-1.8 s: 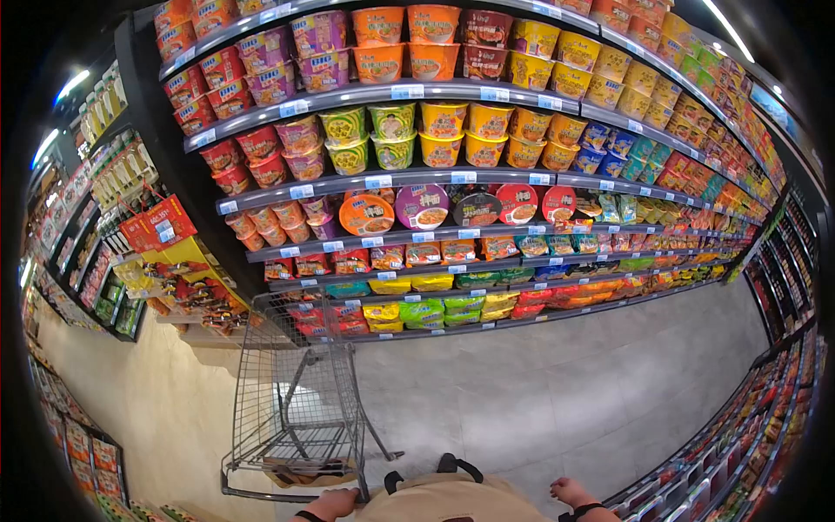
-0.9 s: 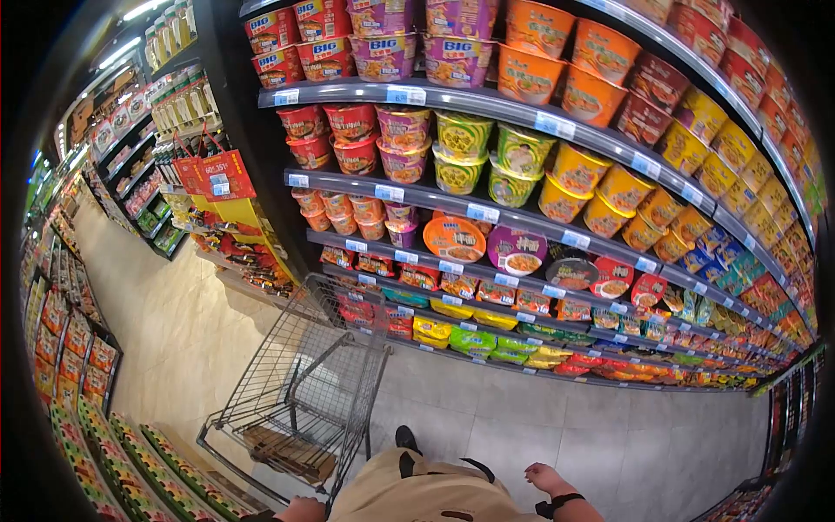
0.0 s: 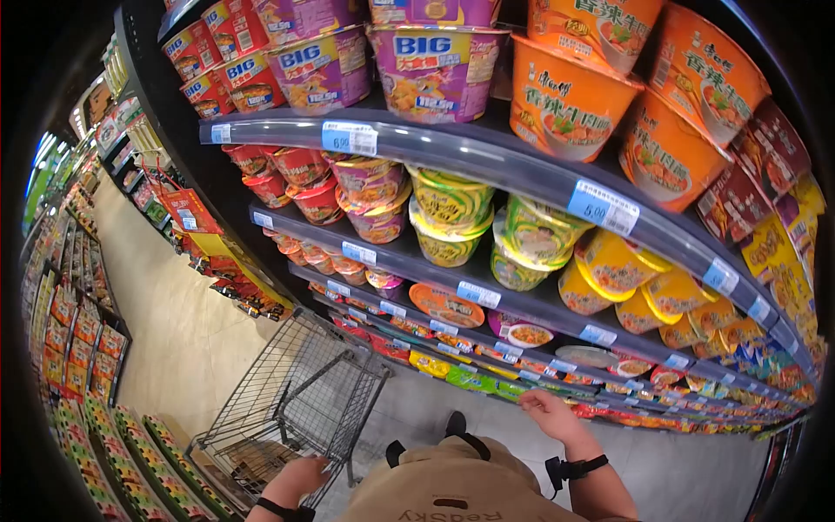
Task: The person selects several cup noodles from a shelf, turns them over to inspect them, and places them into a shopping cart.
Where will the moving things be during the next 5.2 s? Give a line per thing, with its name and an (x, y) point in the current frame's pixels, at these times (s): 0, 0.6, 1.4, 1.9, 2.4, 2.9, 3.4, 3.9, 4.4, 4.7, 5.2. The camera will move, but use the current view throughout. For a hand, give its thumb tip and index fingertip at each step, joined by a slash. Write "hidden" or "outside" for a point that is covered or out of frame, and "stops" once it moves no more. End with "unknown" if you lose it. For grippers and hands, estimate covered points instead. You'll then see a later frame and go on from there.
gray wire shopping cart: (298, 407) (292, 420) stops
green and yellow noodle cup: (544, 226) (544, 226) (544, 226) (544, 226) (544, 226) (536, 238) (559, 243) (540, 292) (418, 380) (294, 451) (217, 512)
left hand: (329, 475)/(326, 466) (343, 502)/(336, 496) (308, 518)/(302, 510) (359, 356)/(365, 338) (510, 276)/(494, 211) (514, 275)/(503, 215) (525, 309)/(502, 232) (497, 354)/(486, 283) (407, 432)/(379, 370) (313, 488)/(278, 443) outside/(222, 508)
right hand: (525, 408)/(522, 401) (486, 398)/(480, 395) (442, 375)/(437, 372) (540, 328)/(526, 310) (579, 338)/(587, 259) (565, 321)/(582, 245) (588, 354)/(596, 269) (583, 369)/(581, 294) (484, 417)/(465, 349) (362, 470)/(335, 418) (250, 505)/(237, 484)

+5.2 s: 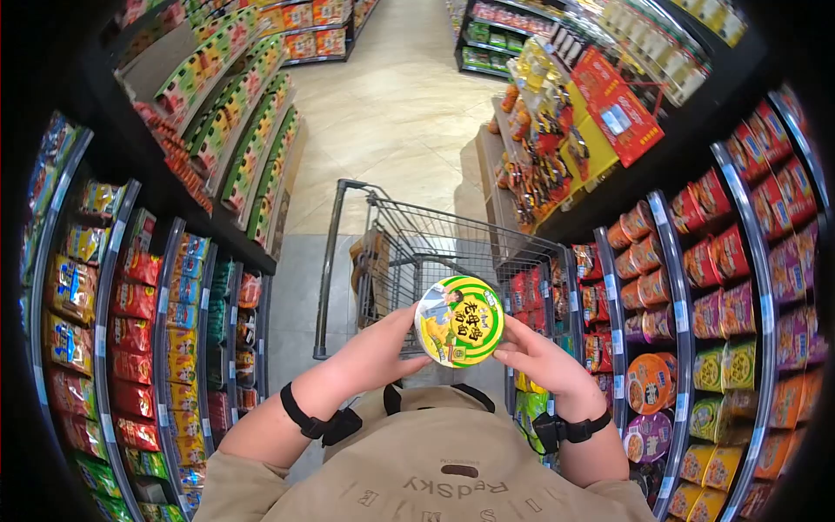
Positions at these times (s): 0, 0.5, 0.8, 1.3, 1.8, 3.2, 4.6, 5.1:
green and yellow noodle cup: (459, 321) (439, 310) (439, 313) (430, 340) (430, 327) stops
green and yellow noodle cup: (740, 365) (740, 365) (740, 365) (740, 365) (740, 365) (740, 365) (744, 380) (679, 325)
left hand: (428, 362)/(432, 309) (414, 326)/(414, 293) (424, 310)/(425, 306) (424, 333)/(414, 333) (423, 319)/(419, 320) (644, 312)/(649, 309) (733, 383)/(749, 350) (655, 356)/(679, 299)
right hand: (497, 355)/(488, 316) (462, 313)/(457, 305) (453, 300)/(448, 301) (442, 331)/(445, 332) (463, 315)/(470, 313) (716, 429)/(719, 420) (726, 442)/(747, 410) (690, 383)/(689, 342)

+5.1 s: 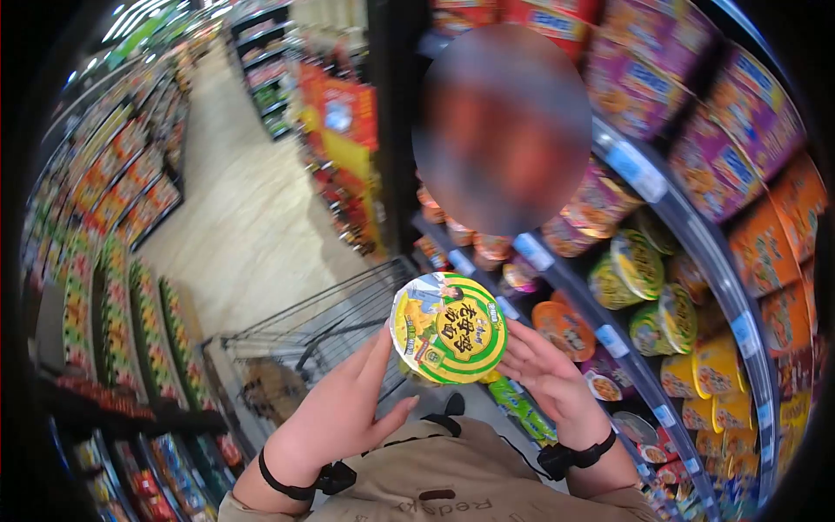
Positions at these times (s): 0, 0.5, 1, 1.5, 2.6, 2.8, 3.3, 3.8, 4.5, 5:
green and yellow noodle cup: (449, 328) (247, 391) (305, 395) (338, 401) stops
yellow tomato noodle cup: (718, 367) (718, 367) (718, 367) (718, 367) (718, 367) (718, 367) (718, 367) (718, 367) (717, 382) (714, 384)
left hand: (408, 404)/(391, 321) (235, 435)/(217, 398) (288, 409)/(296, 408) (328, 409)/(334, 415) (295, 409)/(298, 405) (280, 414)/(282, 410) (308, 414)/(311, 408) (399, 374)/(405, 365) (715, 376)/(727, 337) (708, 387)/(721, 349)
right hand: (525, 384)/(504, 320) (279, 403)/(272, 371) (313, 388)/(311, 377) (337, 389)/(341, 387) (370, 358)/(371, 357) (401, 361)/(400, 358) (483, 432)/(479, 427) (579, 428)/(575, 418) (706, 429)/(734, 396) (713, 439)/(737, 400)

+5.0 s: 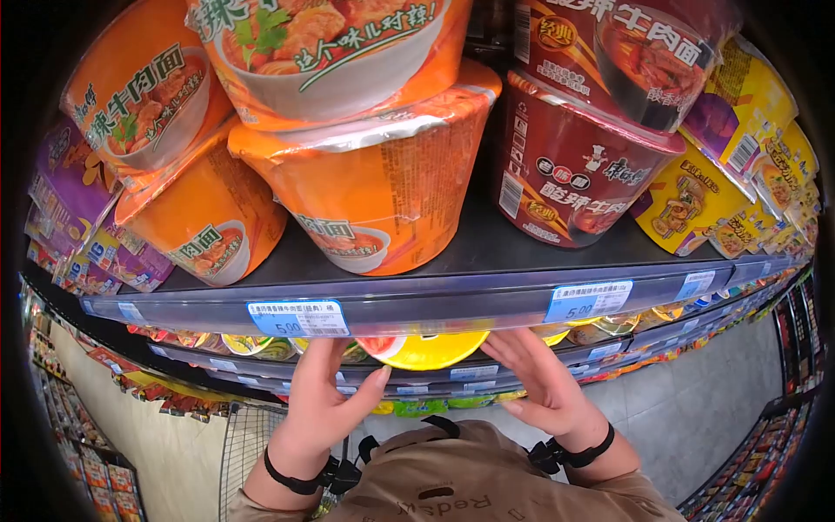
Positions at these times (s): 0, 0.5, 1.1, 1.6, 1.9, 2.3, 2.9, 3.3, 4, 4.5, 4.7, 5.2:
yellow tomato noodle cup: (424, 347) (363, 381) (260, 517) outside outside outside outside stops
left hand: (390, 379)/(367, 315) (332, 442)/(286, 370) outside/(219, 518) outside outside outside outside outside outside outside outside/(275, 513) (343, 443)/(336, 414)
right hand: (504, 407)/(507, 319) (463, 435)/(438, 349) outside/(263, 483) outside outside outside outside outside (329, 502)/(330, 488) (358, 497)/(360, 477) (395, 471)/(398, 452) (467, 406)/(474, 360)

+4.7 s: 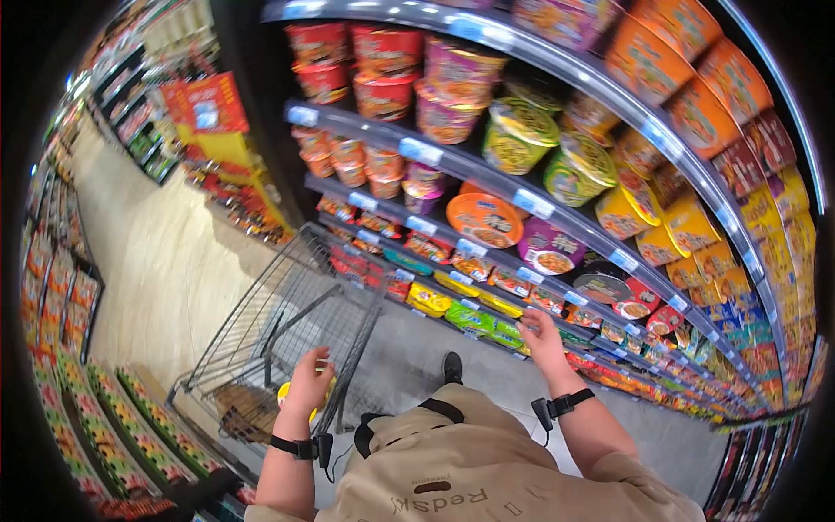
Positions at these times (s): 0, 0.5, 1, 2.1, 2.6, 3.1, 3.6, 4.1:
yellow tomato noodle cup: (628, 206) (628, 206) (618, 224) (608, 238) (524, 259) (340, 366) (300, 402) (321, 345)
left hand: (331, 367)/(328, 352) (566, 251)/(571, 225) (616, 227)/(613, 199) (606, 273)/(605, 215) (520, 322)/(498, 250) (323, 419)/(312, 414) (270, 431)/(281, 442) (301, 366)/(304, 373)
right hand: (517, 330)/(524, 314) (640, 266)/(657, 237) (646, 263)/(656, 223) (656, 303)/(652, 255) (568, 283)/(557, 244) (361, 357)/(343, 331) (289, 384)/(282, 376) (312, 335)/(305, 321)

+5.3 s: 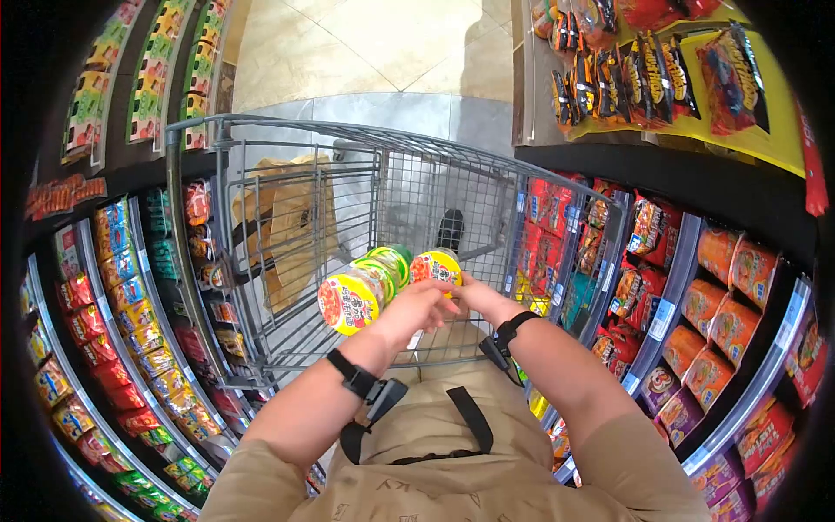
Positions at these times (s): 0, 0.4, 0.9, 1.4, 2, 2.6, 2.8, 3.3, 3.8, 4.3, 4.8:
left hand: (440, 295)/(453, 289) (291, 339)/(300, 314) (324, 418)/(329, 391) (411, 460)/(421, 433) outside outside outside outside outside outside outside
right hand: (447, 287)/(445, 277) (479, 295)/(478, 282) (526, 447)/(522, 438) (549, 491)/(552, 481) outside outside outside outside outside outside outside

